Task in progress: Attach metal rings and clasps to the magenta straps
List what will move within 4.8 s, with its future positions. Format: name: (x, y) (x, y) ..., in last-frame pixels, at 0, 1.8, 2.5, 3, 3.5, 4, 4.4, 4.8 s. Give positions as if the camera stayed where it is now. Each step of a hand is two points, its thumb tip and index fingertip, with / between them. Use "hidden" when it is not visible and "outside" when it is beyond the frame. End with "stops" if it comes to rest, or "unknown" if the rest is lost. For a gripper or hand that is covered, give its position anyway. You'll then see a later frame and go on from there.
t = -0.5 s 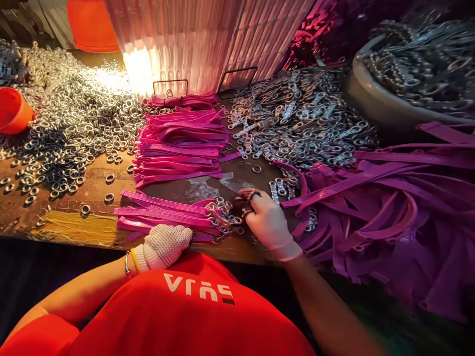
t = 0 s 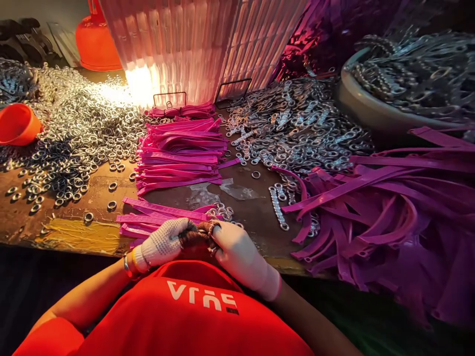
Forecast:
magenta strap: hidden (157, 154) (197, 169) (206, 181) (201, 184) (179, 209) hidden hidden
silver metal clasp: (207, 234) (210, 201) (210, 198) (206, 207) (208, 210) (217, 216) hidden hidden
silver metal clasp: hidden hidden hidden hidden hidden hidden (259, 162) (225, 184)
small bunch of metal rings: hidden hidden hidden hidden hidden hidden (197, 203) (187, 220)
left hand: (196, 238)/(196, 241) (128, 147)/(123, 145) (210, 187)/(199, 204) (200, 211)/(203, 215) (192, 219)/(195, 225) (157, 200)/(164, 196) (204, 189)/(213, 190) (200, 198)/(203, 195)
right hand: (216, 242)/(207, 241) (214, 204)/(199, 193) (223, 210)/(215, 209) (217, 212)/(210, 210) (212, 225)/(212, 222) (243, 191)/(244, 189) (266, 158)/(263, 156) (231, 183)/(221, 176)

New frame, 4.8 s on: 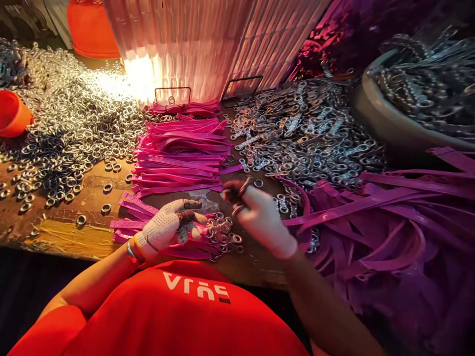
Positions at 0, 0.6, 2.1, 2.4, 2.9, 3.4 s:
magenta strap: hidden hidden hidden (169, 164) (180, 189) (184, 192)
silver metal clasp: (227, 195) (197, 220) (220, 224) (222, 226) (207, 220) (200, 224)
small bunch of metal rings: (184, 232) (190, 225) (226, 240) (230, 244) (211, 232) (205, 237)
left hand: (200, 211)/(202, 205) (197, 220)/(197, 193) unknown
right hand: (233, 195)/(223, 185) (203, 218)/(194, 216) (226, 228)/(215, 214) (230, 232)/(214, 211) (216, 232)/(211, 231) (211, 233)/(205, 229)

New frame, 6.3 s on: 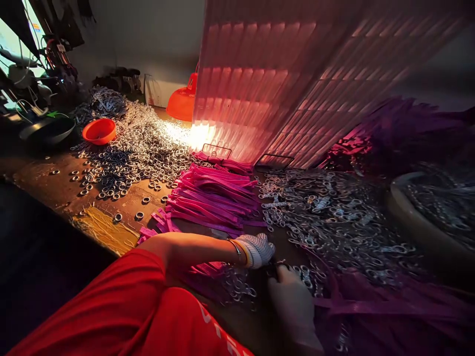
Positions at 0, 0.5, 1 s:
right hand: (276, 277)/(272, 278) (230, 292)/(216, 276) (202, 261)/(200, 258)

